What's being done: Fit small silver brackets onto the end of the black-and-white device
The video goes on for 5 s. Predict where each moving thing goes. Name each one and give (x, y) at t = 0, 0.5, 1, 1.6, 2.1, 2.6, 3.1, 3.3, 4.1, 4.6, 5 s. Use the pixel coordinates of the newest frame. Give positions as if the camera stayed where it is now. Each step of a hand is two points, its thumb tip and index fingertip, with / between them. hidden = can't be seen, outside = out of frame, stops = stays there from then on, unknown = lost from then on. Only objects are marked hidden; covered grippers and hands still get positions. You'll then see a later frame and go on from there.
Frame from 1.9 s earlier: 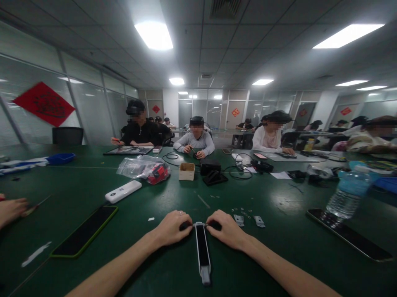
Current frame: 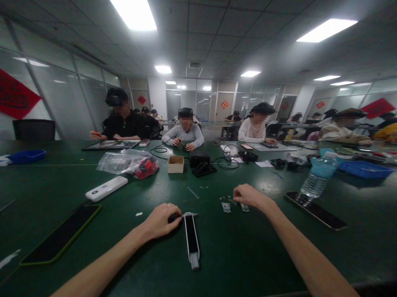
tiny silver nut: hidden hidden (231, 201) (197, 209) (200, 207) (198, 212) (196, 214) (196, 214) (197, 214) hidden hidden
right hand: (236, 199)/(236, 200) (234, 201)/(233, 203) (233, 201)/(233, 203) (200, 210)/(197, 212) (202, 209)/(199, 208) (202, 211)/(198, 212) (200, 214)/(196, 213) stops

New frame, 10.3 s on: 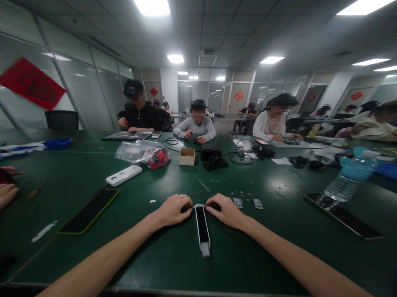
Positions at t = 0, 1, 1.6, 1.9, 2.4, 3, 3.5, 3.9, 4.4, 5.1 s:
right hand: (208, 208)/(206, 207) (207, 209)/(205, 207) (208, 209)/(206, 207) (207, 209)/(206, 207) (206, 209)/(204, 207) (206, 209)/(204, 207) (207, 210)/(204, 206) (206, 209)/(204, 207) (247, 190)/(246, 191) (251, 199)/(248, 201)

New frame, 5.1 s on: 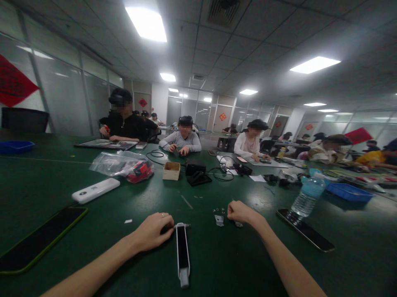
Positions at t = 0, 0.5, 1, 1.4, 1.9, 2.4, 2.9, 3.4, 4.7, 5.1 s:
tiny silver nut: hidden hidden hidden hidden (224, 209) (215, 204) (184, 225) (182, 226) (171, 226) (173, 227)
left hand: (172, 230)/(172, 230) (173, 229)/(172, 230) (172, 231)/(173, 230) (173, 229)/(173, 230) (172, 231)/(173, 230) (173, 231)/(174, 227) (178, 231)/(178, 224) (181, 230)/(182, 227) (169, 230)/(171, 227) (169, 232)/(172, 230)
right hand: (232, 217)/(230, 219) (231, 215)/(229, 217) (230, 215)/(229, 218) (230, 214)/(228, 217) (225, 208)/(227, 212) (216, 205)/(215, 207) (188, 224)/(186, 227) (185, 227)/(182, 232) (192, 227)/(189, 227) (191, 228)/(188, 228)

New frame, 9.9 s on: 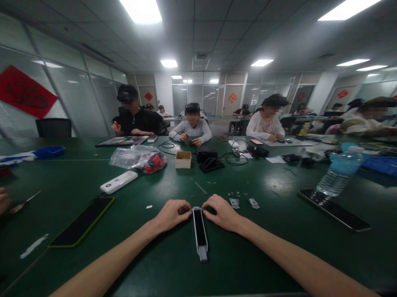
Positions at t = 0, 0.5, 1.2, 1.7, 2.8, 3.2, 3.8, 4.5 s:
right hand: (204, 211)/(203, 210) (202, 212)/(201, 210) (202, 212)/(201, 210) (202, 213)/(202, 211) (202, 216)/(200, 207) (240, 186)/(240, 187) (241, 196)/(242, 198) (244, 197)/(242, 199)

